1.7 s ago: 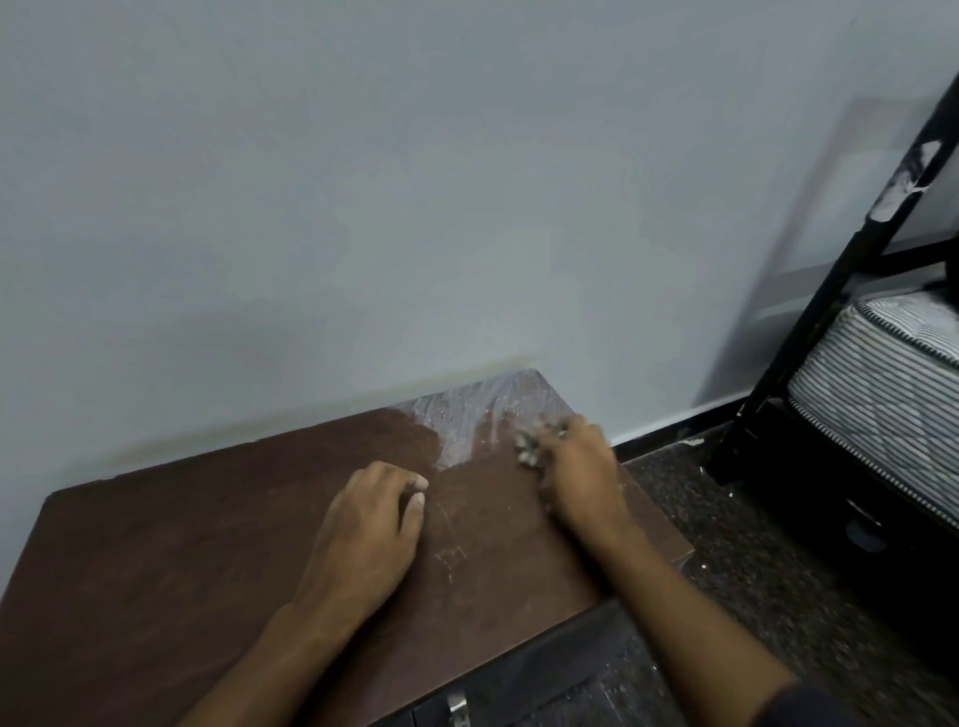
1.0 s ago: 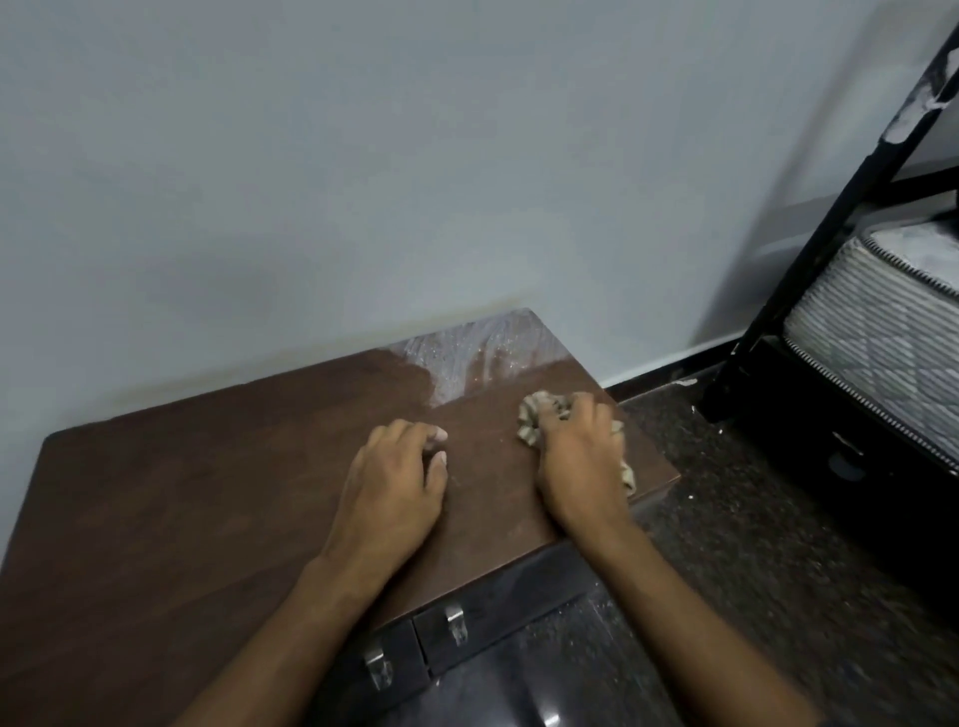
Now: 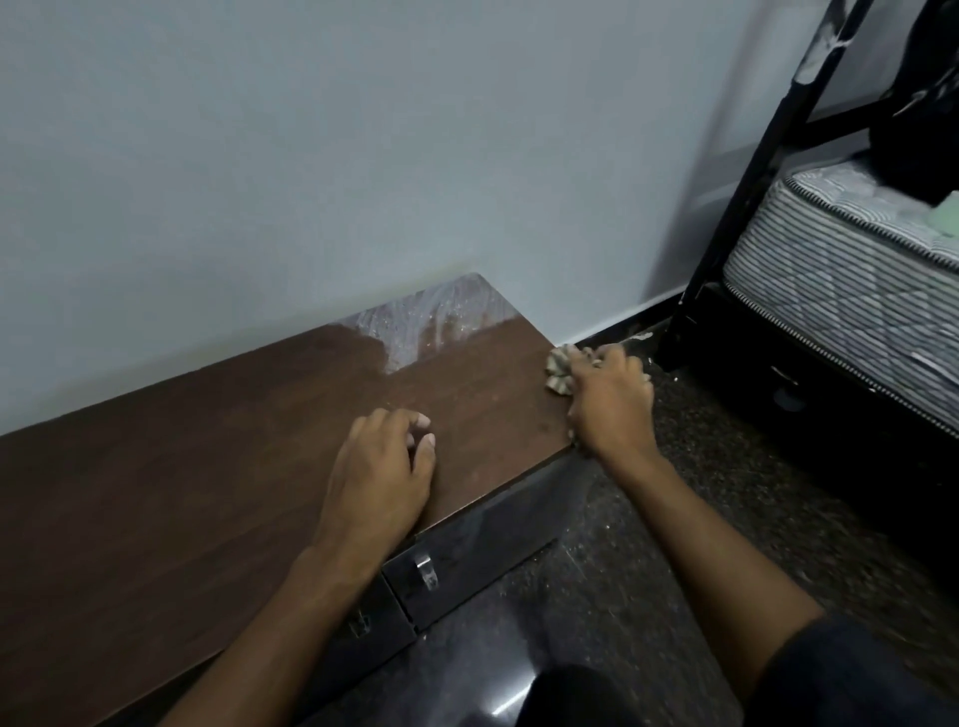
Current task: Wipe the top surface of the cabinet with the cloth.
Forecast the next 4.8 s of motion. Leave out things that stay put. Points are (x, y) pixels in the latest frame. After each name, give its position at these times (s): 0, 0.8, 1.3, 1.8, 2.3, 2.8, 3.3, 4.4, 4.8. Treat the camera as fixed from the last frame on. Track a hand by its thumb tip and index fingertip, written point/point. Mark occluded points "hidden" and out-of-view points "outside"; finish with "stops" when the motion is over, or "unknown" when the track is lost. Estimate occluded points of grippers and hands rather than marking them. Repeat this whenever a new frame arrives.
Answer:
green and beige checked cloth: (578, 372) (407, 386) (380, 384) (350, 323) (398, 320) (484, 329) (496, 317) (472, 282) (440, 295)
left hand: (432, 431)/(431, 421) (350, 372)/(349, 364) (337, 365)/(337, 343) (321, 361)/(312, 335) (343, 357)/(337, 330) (419, 351)/(414, 331) (444, 345)/(446, 325) (384, 322)/(380, 300) (368, 325)/(365, 306)
right hand: (577, 377)/(570, 346) (386, 390)/(370, 363) (362, 393)/(342, 373) (339, 324)/(330, 309) (391, 315)/(387, 300) (479, 329)/(472, 298) (493, 324)/(481, 291) (466, 289)/(465, 269) (437, 303)/(424, 273)

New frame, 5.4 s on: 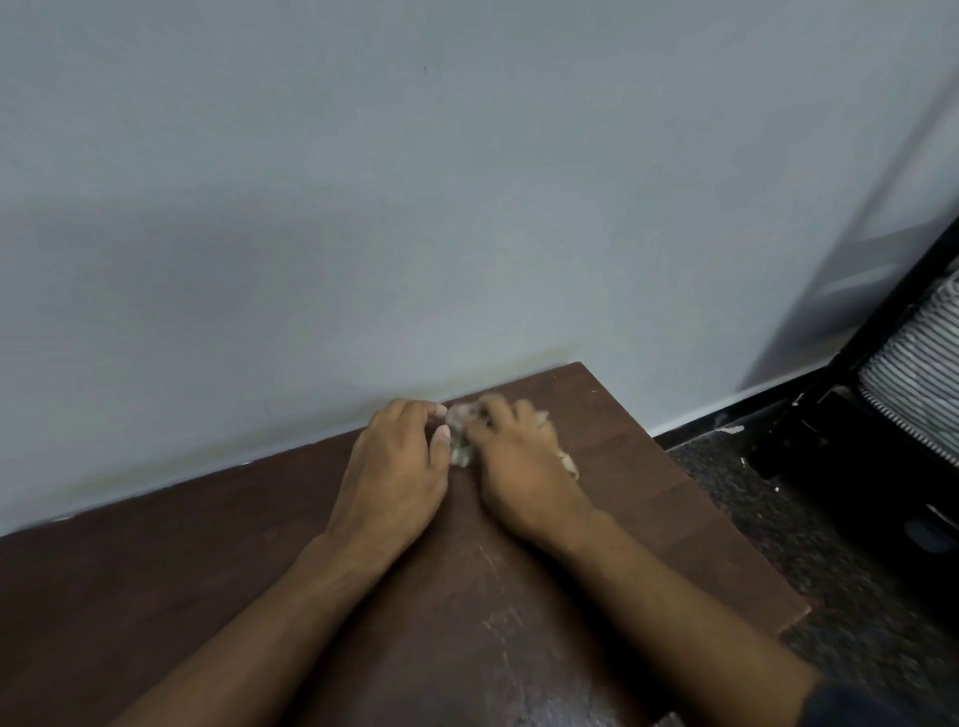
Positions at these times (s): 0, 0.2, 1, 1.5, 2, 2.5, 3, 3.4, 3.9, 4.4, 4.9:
green and beige checked cloth: (494, 438) (540, 468) (594, 395) (552, 395) (554, 444) (522, 541) (687, 535) (737, 568) (669, 467) (576, 378) (685, 505)
left hand: (444, 427)/(444, 411) (453, 435)/(458, 422) (526, 444)/(527, 422) (524, 436)/(523, 414) (495, 447)/(494, 420) (492, 451)/(486, 437) (581, 533)/(572, 506) (661, 590)/(653, 552) (618, 517)/(615, 486) (576, 477)/(573, 450) (576, 512)/(574, 483)
right hand: (480, 449)/(460, 406) (552, 488)/(515, 439) (597, 399)/(584, 363) (548, 394)/(536, 366) (562, 458)/(532, 426) (511, 556)/(483, 528) (687, 554)/(654, 500) (735, 578)/(713, 517) (677, 484)/(667, 427) (591, 406)/(572, 358) (680, 516)/(660, 462)

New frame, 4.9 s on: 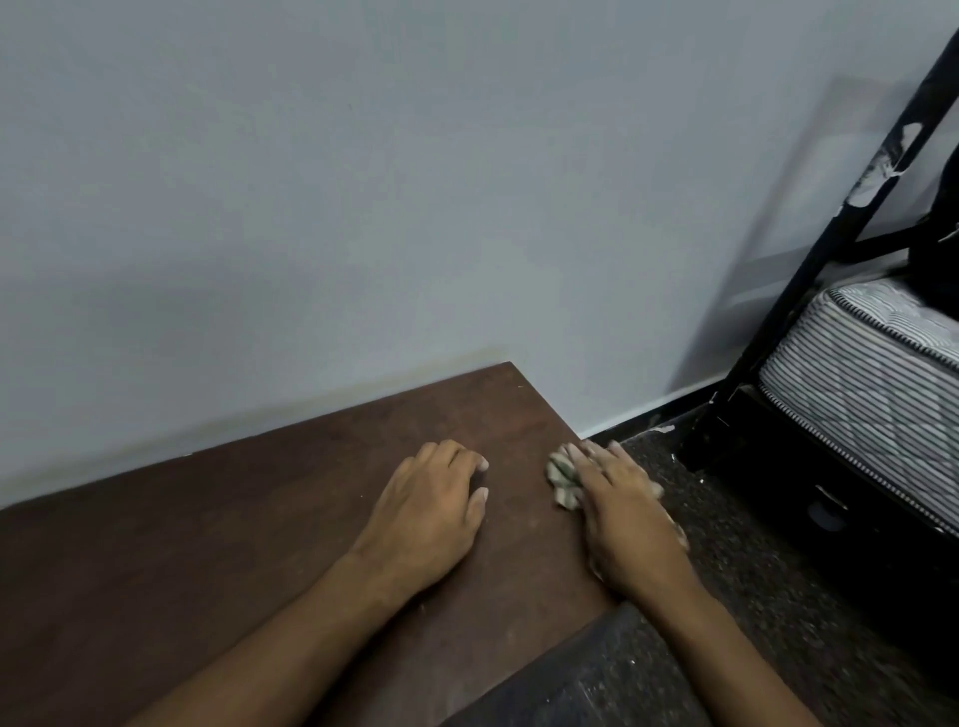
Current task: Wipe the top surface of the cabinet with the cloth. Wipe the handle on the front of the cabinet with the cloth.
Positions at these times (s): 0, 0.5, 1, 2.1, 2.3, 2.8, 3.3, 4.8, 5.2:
green and beige checked cloth: (590, 480) (539, 490) (457, 631) (457, 684) outside outside outside outside outside
left hand: (489, 483)/(490, 460) (427, 579)/(431, 543) outside outside outside outside outside outside outside
right hand: (586, 488)/(570, 444) (528, 499)/(515, 444) (451, 650)/(425, 587) (478, 702)/(453, 643) outside outside outside outside outside

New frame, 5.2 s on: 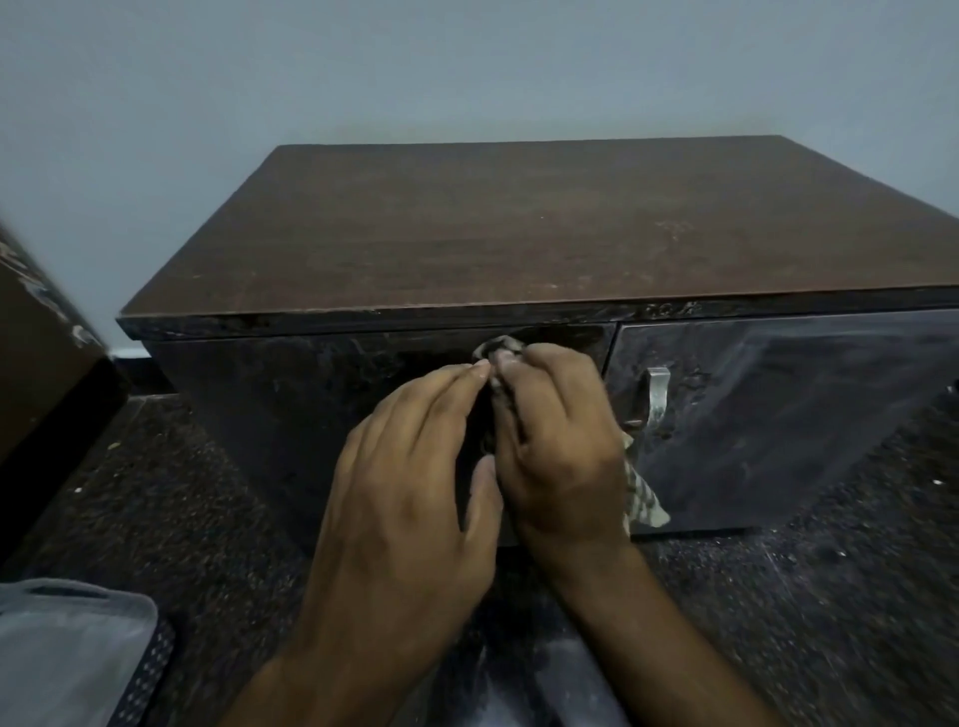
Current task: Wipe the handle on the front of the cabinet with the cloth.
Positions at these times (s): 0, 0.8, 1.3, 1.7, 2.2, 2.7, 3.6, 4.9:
green and beige checked cloth: (539, 412) (559, 436) (543, 443) (518, 433) (503, 436) (546, 438) (529, 446) (539, 460)
left hand: (494, 464)/(480, 366) (510, 488)/(502, 371) (495, 497)/(481, 381) (457, 508)/(480, 382) (441, 488)/(442, 371) (482, 506)/(494, 395) (493, 524)/(520, 411) (513, 532)/(545, 403)
right hand: (519, 369)/(521, 358) (587, 392)/(590, 388) (573, 389)/(583, 360) (517, 409)/(518, 396) (484, 430)/(489, 412) (515, 409)/(512, 401) (528, 433)/(532, 422) (562, 439)/(567, 418)

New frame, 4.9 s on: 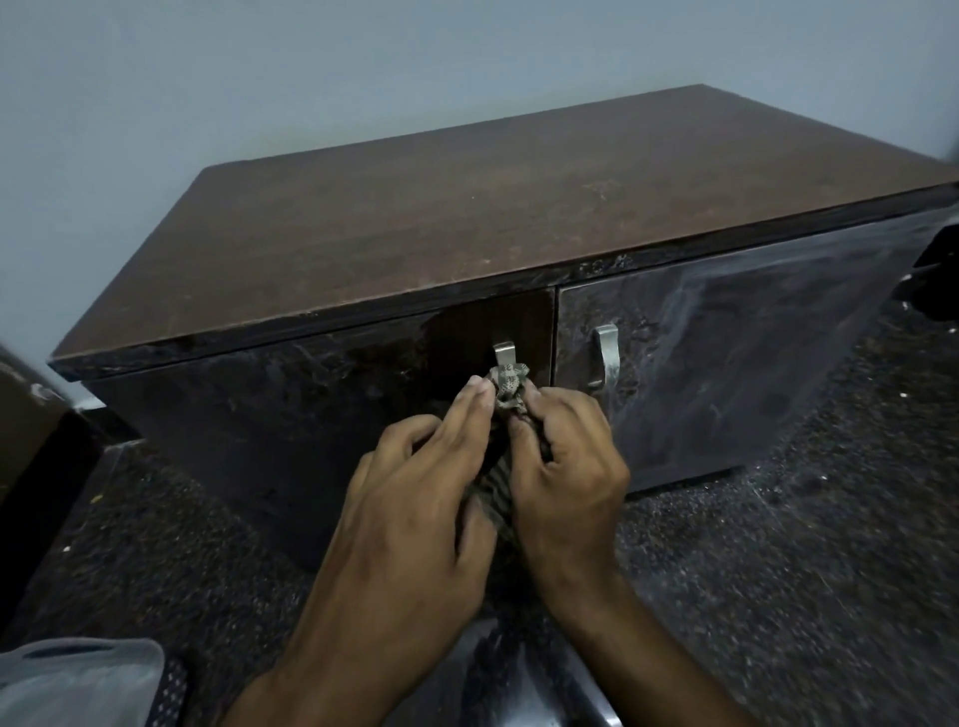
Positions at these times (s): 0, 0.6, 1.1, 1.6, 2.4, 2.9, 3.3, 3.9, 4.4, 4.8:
green and beige checked cloth: (506, 435) (541, 472) (532, 464) (524, 474) (535, 426) (484, 506) (451, 456) (479, 442) (508, 403) (483, 450)
left hand: (485, 505)/(496, 376) (520, 521)/(527, 394) (513, 513)/(526, 393) (504, 525)/(520, 393) (504, 518)/(522, 394) (434, 504)/(445, 406) (423, 502)/(434, 406) (459, 521)/(479, 394) (469, 532)/(490, 397) (459, 524)/(474, 394)
right hand: (525, 410)/(527, 389) (539, 395)/(545, 383) (539, 368)/(521, 359) (541, 392)/(528, 378) (561, 369)/(565, 372) (520, 438)/(525, 438) (462, 423)/(471, 418) (500, 423)/(506, 408) (533, 364)/(538, 343) (501, 408)/(508, 399)

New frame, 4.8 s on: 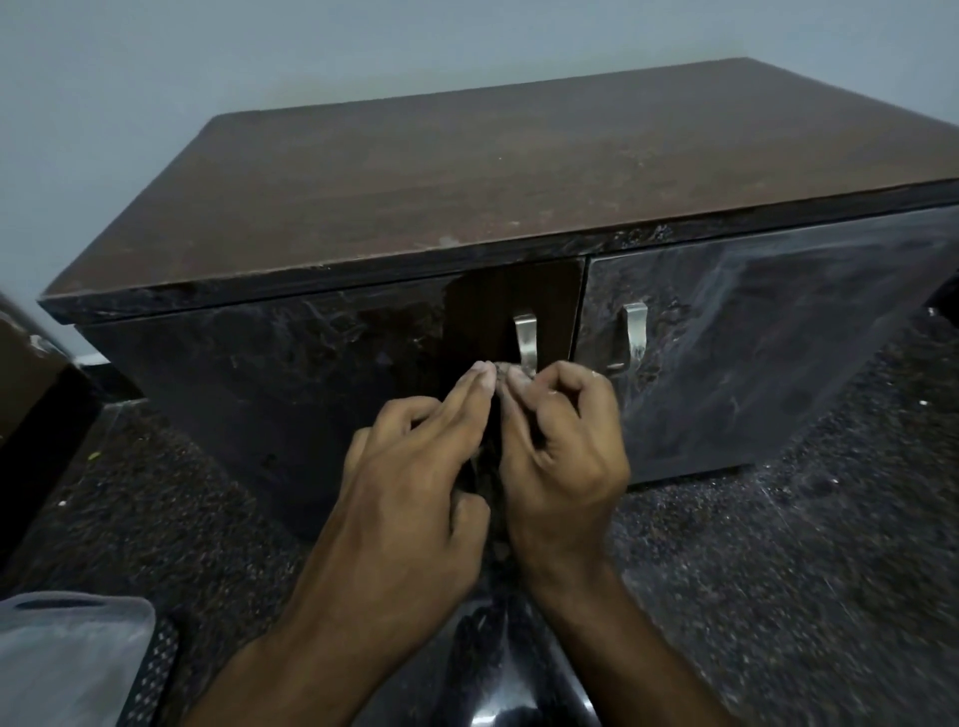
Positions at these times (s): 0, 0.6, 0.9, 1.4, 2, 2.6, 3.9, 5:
green and beige checked cloth: (494, 427) (521, 423) (522, 464) (515, 471) (528, 418) (542, 437) (518, 421) (513, 443)
left hand: (467, 502)/(490, 367) (487, 494)/(511, 370) (496, 490)/(511, 377) (496, 496)/(513, 382) (495, 499)/(512, 374) (507, 494)/(526, 367) (491, 496)/(509, 378) (488, 506)/(496, 385)
right hand: (517, 384)/(524, 376) (532, 340)/(545, 334) (539, 387)/(549, 380) (530, 402)/(538, 395) (560, 346)/(559, 333) (566, 386)/(552, 385) (533, 325)/(535, 309) (518, 405)/(526, 399)

